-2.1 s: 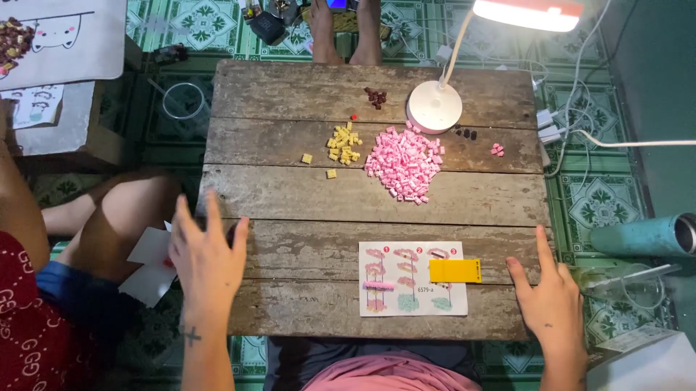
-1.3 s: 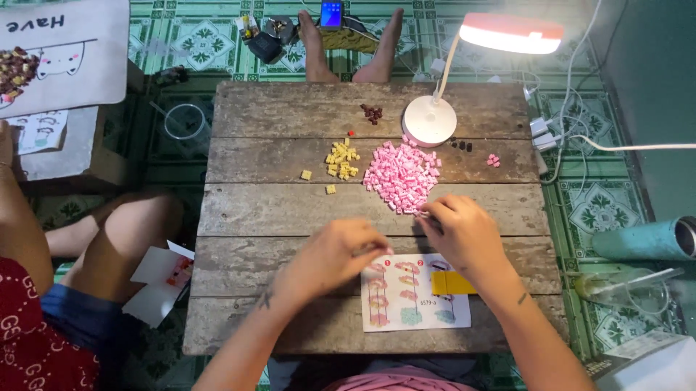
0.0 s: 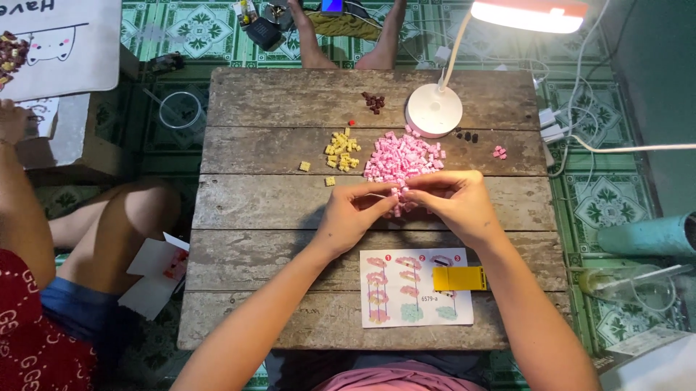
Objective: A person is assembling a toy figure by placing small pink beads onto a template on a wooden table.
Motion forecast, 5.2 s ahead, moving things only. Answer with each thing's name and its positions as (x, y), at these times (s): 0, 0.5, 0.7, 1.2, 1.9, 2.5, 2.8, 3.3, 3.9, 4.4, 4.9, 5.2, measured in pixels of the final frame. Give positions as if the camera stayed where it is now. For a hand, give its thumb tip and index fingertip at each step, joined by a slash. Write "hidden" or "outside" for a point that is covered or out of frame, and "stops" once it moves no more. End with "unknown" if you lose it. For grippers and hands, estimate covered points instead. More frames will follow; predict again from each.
pink block assembly: (397, 202) (396, 205) (396, 205) (396, 206) (397, 205) (388, 186) stops
left hand: (395, 200)/(397, 184) (395, 202)/(396, 187) (397, 204)/(398, 188) (396, 207)/(398, 190) (395, 208)/(399, 193) (380, 186)/(383, 162) (390, 197)/(386, 163) (394, 201)/(391, 166) stops
right hand: (405, 194)/(404, 182) (400, 199)/(398, 188) (399, 200)/(399, 187) (399, 203)/(400, 191) (401, 201)/(403, 192) (413, 211)/(406, 198) (407, 197)/(402, 184) (403, 204)/(398, 190) (402, 206)/(398, 193) (400, 204)/(398, 193) stops

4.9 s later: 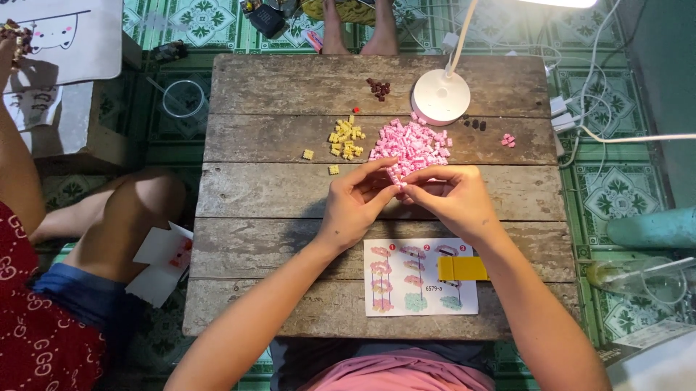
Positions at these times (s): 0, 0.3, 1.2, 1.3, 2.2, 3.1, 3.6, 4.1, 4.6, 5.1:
pink block assembly: (397, 179) (396, 178) (400, 181) (400, 184) (387, 263) (388, 266) stops
left hand: (398, 189)/(394, 156) (400, 189)/(395, 156) (403, 195)/(399, 160) (403, 197)/(400, 162) (377, 265)/(382, 248) (375, 273)/(380, 261) stops
right hand: (403, 193)/(403, 181) (401, 191)/(401, 180) (408, 197)/(406, 182) (425, 193)/(425, 186) (439, 207)/(439, 206) (428, 269)/(426, 265) (415, 273)/(413, 271) (405, 269)/(403, 266) (405, 267)/(403, 266) (412, 269)/(402, 267)

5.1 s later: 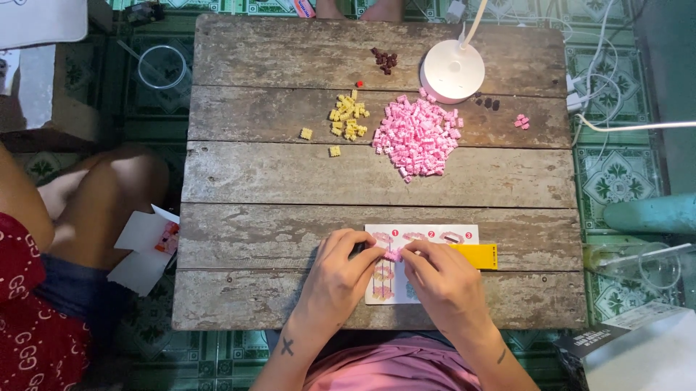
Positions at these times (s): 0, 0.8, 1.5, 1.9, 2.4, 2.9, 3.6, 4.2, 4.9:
left hand: (375, 259)/(381, 249) (397, 265)/(399, 259) (395, 269)/(393, 259) (393, 267)/(387, 254) (392, 264)/(388, 247) (387, 262)/(388, 246) (381, 227)/(383, 213) (364, 149)/(370, 141) (372, 159)/(372, 156)
right hand: (414, 255)/(404, 253) (405, 179)/(419, 181) (411, 218)/(420, 225) (424, 236)/(419, 226) (400, 242)/(398, 238) (402, 244)/(396, 236) (410, 155)/(407, 153) (406, 151)/(404, 151) (427, 149)/(422, 141)

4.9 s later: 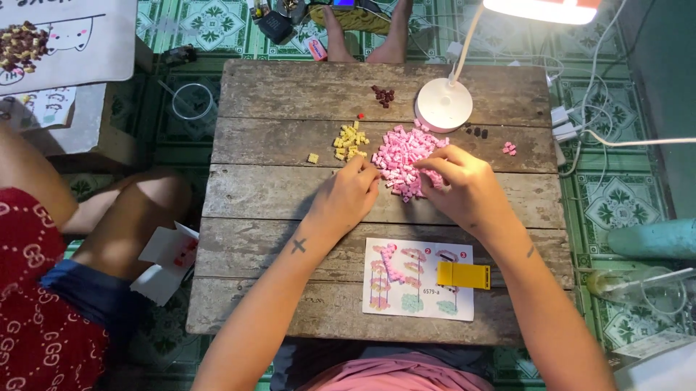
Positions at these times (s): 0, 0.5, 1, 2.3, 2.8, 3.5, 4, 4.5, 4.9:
left hand: (375, 184)/(375, 182) (383, 185)/(388, 175) (399, 186)/(398, 162) (379, 167)/(383, 156) (376, 184)/(382, 175) (402, 189)/(402, 173) stops
right hand: (423, 176)/(418, 168) (417, 183)/(412, 179) (414, 188)/(410, 174) (414, 181)/(414, 168) (413, 183)/(415, 171) (407, 187)/(406, 176) stops

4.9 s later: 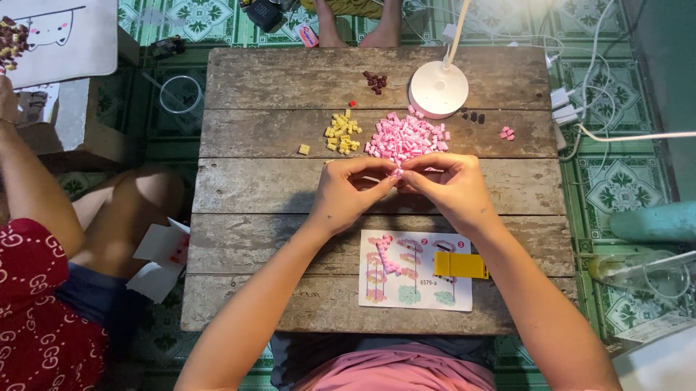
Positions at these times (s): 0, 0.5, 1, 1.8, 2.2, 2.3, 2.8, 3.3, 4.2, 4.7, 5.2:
small pink block piece: (398, 172) (396, 172) (396, 173) (405, 203) (405, 246) (409, 249) (402, 256) (397, 263) (396, 264) hidden hidden
right hand: (400, 177)/(400, 164) (401, 177)/(400, 165) (402, 179)/(400, 167) (410, 210)/(397, 200) (416, 250)/(406, 242) (417, 252)/(408, 246) (410, 266)/(404, 259) (402, 270)/(392, 260) (404, 270)/(390, 260) (404, 273)/(400, 263) (402, 282)/(385, 259)

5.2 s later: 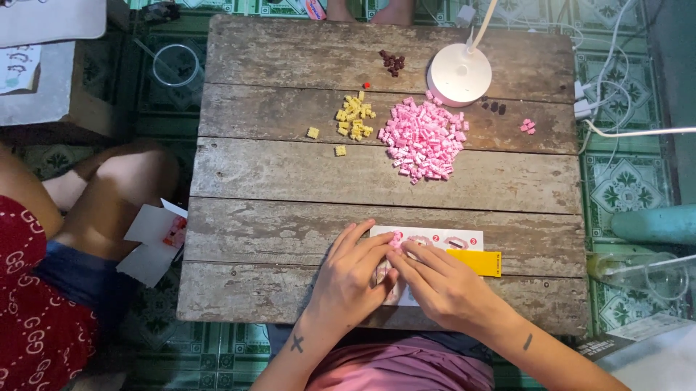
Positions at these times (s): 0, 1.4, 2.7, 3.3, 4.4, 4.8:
right hand: (408, 276)/(391, 252) (413, 209)/(417, 208) (410, 264)/(408, 256) stops

